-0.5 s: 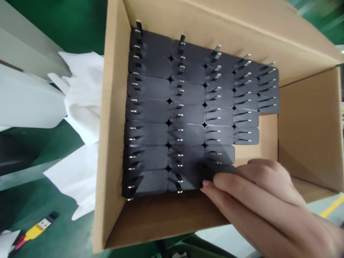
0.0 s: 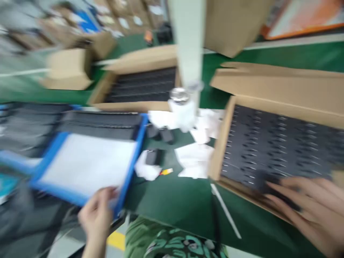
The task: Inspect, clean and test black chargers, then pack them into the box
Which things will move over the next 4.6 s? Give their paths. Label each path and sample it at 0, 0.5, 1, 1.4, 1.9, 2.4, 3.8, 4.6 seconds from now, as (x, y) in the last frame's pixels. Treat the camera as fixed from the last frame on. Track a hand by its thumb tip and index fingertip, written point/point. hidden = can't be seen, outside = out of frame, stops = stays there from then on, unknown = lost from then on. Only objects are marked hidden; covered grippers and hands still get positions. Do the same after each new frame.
row of black chargers: hidden (101, 137) (106, 135) (90, 137) (157, 214) (156, 215) (160, 210) (154, 218)

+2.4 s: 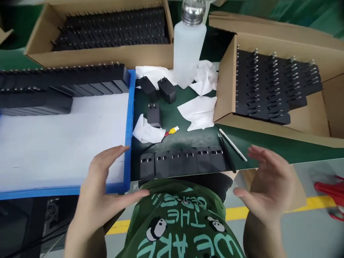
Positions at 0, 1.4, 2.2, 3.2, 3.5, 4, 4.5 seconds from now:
white cleaning cloth: (198, 113) (198, 113) (198, 113) (191, 111) (201, 82) (224, 65) (241, 22)
white plastic bottle with metal cap: (189, 49) (189, 49) (189, 49) (189, 49) (189, 49) (183, 58) (183, 59)
left hand: (147, 181)/(129, 145) (159, 174)/(156, 148) (137, 174)/(132, 149) (123, 156)/(124, 133) (171, 75)/(166, 52) (189, 41)/(185, 35) (191, 42)/(190, 34)
right hand: (232, 185)/(265, 150) (220, 171)/(224, 154) (214, 132)/(203, 114) (190, 102)/(196, 95) (219, 51)/(219, 54) (268, 5)/(249, 14) outside

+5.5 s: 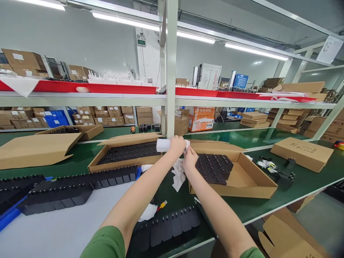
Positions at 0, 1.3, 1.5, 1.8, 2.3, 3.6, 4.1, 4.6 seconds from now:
white cleaning cloth: (187, 145) (177, 153) (185, 167) (195, 213) (196, 209) (154, 238) (195, 210) (154, 240)
white plastic bottle with metal cap: (169, 145) (167, 159) (169, 159) stops
left hand: (188, 146)/(184, 141) (172, 152)/(168, 149) (172, 154)/(168, 152) (172, 158)/(168, 153) (145, 250)/(146, 209) (144, 241)/(146, 205) (148, 243)/(145, 205) unknown
right hand: (185, 143)/(186, 143) (179, 145)/(178, 146) (187, 165)/(188, 162) (203, 230)/(195, 221) (203, 239)/(191, 219) outside/(143, 257) (203, 239)/(189, 217) (170, 240)/(157, 245)

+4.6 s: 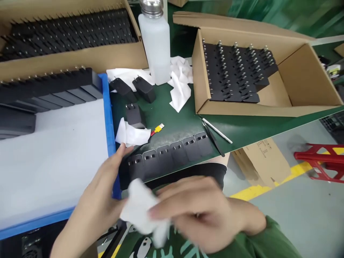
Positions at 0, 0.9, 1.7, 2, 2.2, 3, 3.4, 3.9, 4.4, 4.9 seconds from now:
white cleaning cloth: (144, 209) (242, 128) (189, 130) (180, 140) (192, 135) (196, 134) (203, 134) (201, 140) (289, 162) (201, 149)
right hand: (172, 200)/(150, 212) (245, 138)/(253, 122) (203, 128)/(189, 131) (191, 133)/(180, 136) (199, 129)/(191, 133) (198, 156)/(184, 143) (191, 162)/(182, 151) (192, 166)/(182, 157) (269, 153)/(275, 132) (212, 160)/(201, 147)

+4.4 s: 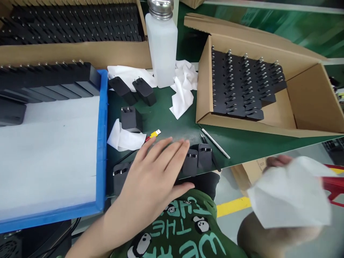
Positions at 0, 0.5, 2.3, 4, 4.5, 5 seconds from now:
white cleaning cloth: (290, 195) (194, 165) (221, 183) hidden (165, 133) (158, 138)
left hand: (189, 175)/(189, 144) (182, 169)/(182, 147) (157, 190)/(145, 147) (24, 194)/(118, 183) (36, 189)/(110, 180) (130, 158)/(159, 155)
right hand: (269, 179)/(278, 158) (207, 176)/(196, 163) (234, 196)/(223, 192) outside (169, 150)/(128, 152) unknown

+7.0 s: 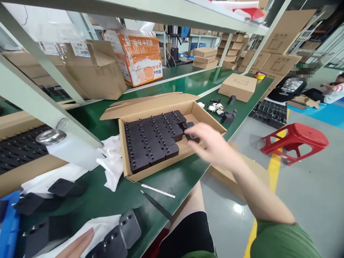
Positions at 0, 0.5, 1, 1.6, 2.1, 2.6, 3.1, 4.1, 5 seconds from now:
white cleaning cloth: (94, 231) (94, 231) (94, 231) (77, 221) outside outside outside outside (40, 256)
black charger: hidden (180, 134) (141, 180) outside outside outside outside hidden (131, 169)
right hand: (190, 144)/(184, 135) (181, 136)/(176, 132) unknown

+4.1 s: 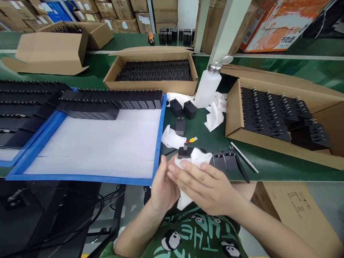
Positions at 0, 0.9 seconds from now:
white cleaning cloth: (193, 165) (231, 131)
right hand: (187, 191)/(170, 173) (298, 133)/(305, 117)

